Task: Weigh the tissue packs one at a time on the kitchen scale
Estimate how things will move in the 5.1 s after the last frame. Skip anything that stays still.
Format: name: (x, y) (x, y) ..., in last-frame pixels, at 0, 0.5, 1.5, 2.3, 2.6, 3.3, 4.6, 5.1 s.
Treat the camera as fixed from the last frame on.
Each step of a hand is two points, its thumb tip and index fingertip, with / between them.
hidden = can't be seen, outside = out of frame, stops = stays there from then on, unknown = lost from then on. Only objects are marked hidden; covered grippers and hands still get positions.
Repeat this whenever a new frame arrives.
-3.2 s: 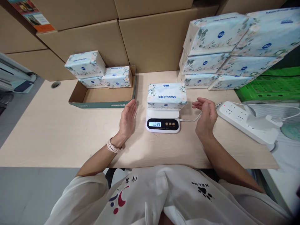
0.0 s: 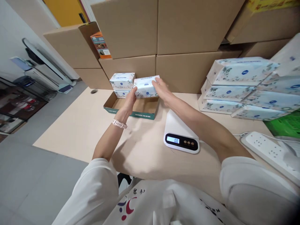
floral Manhua tissue pack: (146, 87) (188, 113) (187, 115) (187, 115) (187, 115) (187, 115) (255, 46) (257, 52)
floral Manhua tissue pack: (123, 81) (123, 81) (123, 81) (123, 81) (123, 81) (123, 81) (123, 81) (139, 81)
left hand: (137, 86)/(140, 87) (177, 125)/(180, 112) (154, 121)/(159, 114) (155, 122)/(161, 115) (154, 122)/(161, 115) (156, 118)/(159, 111) (197, 50)/(194, 46) unknown
right hand: (152, 79)/(153, 78) (204, 124)/(202, 113) (232, 137)/(231, 121) (234, 137)/(231, 122) (233, 136)/(225, 121) (217, 129)/(214, 117) (253, 46)/(265, 25) unknown

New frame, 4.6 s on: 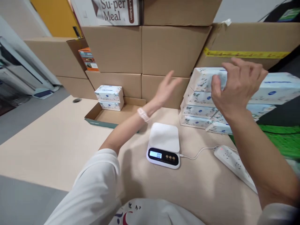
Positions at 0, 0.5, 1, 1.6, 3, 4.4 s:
floral Manhua tissue pack: (109, 93) (125, 96) (147, 99) (168, 131) stops

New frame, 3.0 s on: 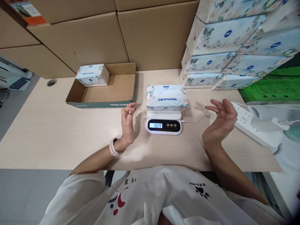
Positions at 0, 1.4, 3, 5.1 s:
floral Manhua tissue pack: (167, 97) (167, 97) (210, 90) (210, 92)
floral Manhua tissue pack: (93, 75) (93, 75) (93, 75) (167, 94)
left hand: (130, 113)/(134, 112) (132, 113)/(136, 111) (213, 96)/(199, 85) (150, 98)/(154, 83)
right hand: (234, 119)/(223, 101) (216, 116)/(209, 100) (223, 92)/(228, 87) (196, 104)/(187, 91)

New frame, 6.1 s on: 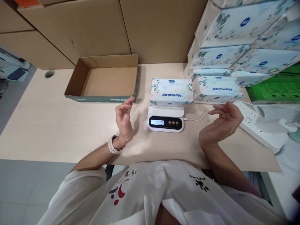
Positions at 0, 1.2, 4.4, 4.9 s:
floral Manhua tissue pack: (246, 2) hidden outside (174, 92)
left hand: (128, 113)/(130, 108) (127, 114)/(130, 101) outside (158, 117)/(160, 87)

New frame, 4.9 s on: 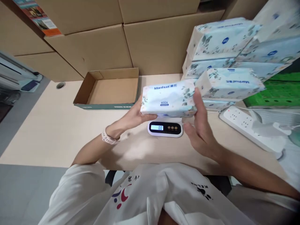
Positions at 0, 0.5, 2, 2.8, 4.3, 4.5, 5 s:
left hand: (157, 121)/(158, 96) (157, 117)/(148, 93) (130, 112)/(145, 105) stops
right hand: (180, 127)/(196, 93) (189, 117)/(194, 99) (216, 117)/(199, 107) (217, 117)/(197, 112) (215, 117)/(194, 111) (214, 117)/(194, 112) (212, 117)/(193, 112)

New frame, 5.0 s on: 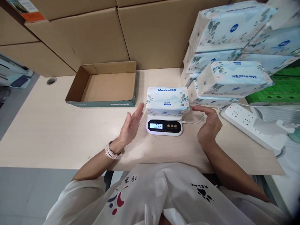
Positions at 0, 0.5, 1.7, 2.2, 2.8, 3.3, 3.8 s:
floral Manhua tissue pack: (167, 101) (167, 101) (167, 101) (167, 101) (162, 85) (82, 70) (93, 77)
left hand: (128, 111)/(145, 104) (128, 110)/(144, 102) (128, 110)/(143, 102) (127, 110)/(143, 101) (130, 95)/(139, 78) (62, 51)/(73, 65) (93, 85)/(81, 73)
right hand: (215, 115)/(194, 109) (214, 114)/(194, 108) (218, 114)/(198, 114) (218, 113)/(198, 114) (177, 117)/(189, 88) (81, 61)/(85, 60) unknown

